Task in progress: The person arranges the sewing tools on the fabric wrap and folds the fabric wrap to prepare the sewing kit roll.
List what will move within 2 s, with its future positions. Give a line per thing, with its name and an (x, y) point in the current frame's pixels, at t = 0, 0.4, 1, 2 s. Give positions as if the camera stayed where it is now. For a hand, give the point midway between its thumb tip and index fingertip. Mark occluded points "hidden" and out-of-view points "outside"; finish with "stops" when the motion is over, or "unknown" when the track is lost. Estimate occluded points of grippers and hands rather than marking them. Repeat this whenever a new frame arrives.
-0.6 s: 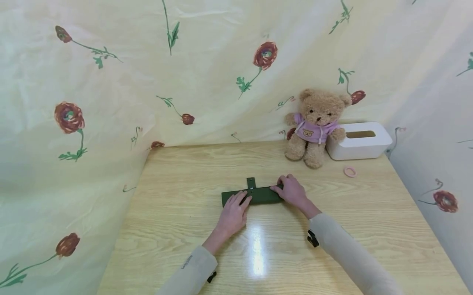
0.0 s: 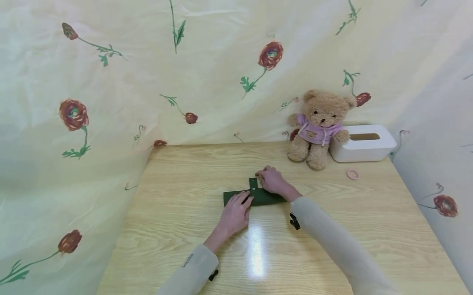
right hand: (266, 177) (263, 178) (262, 186) (263, 196)

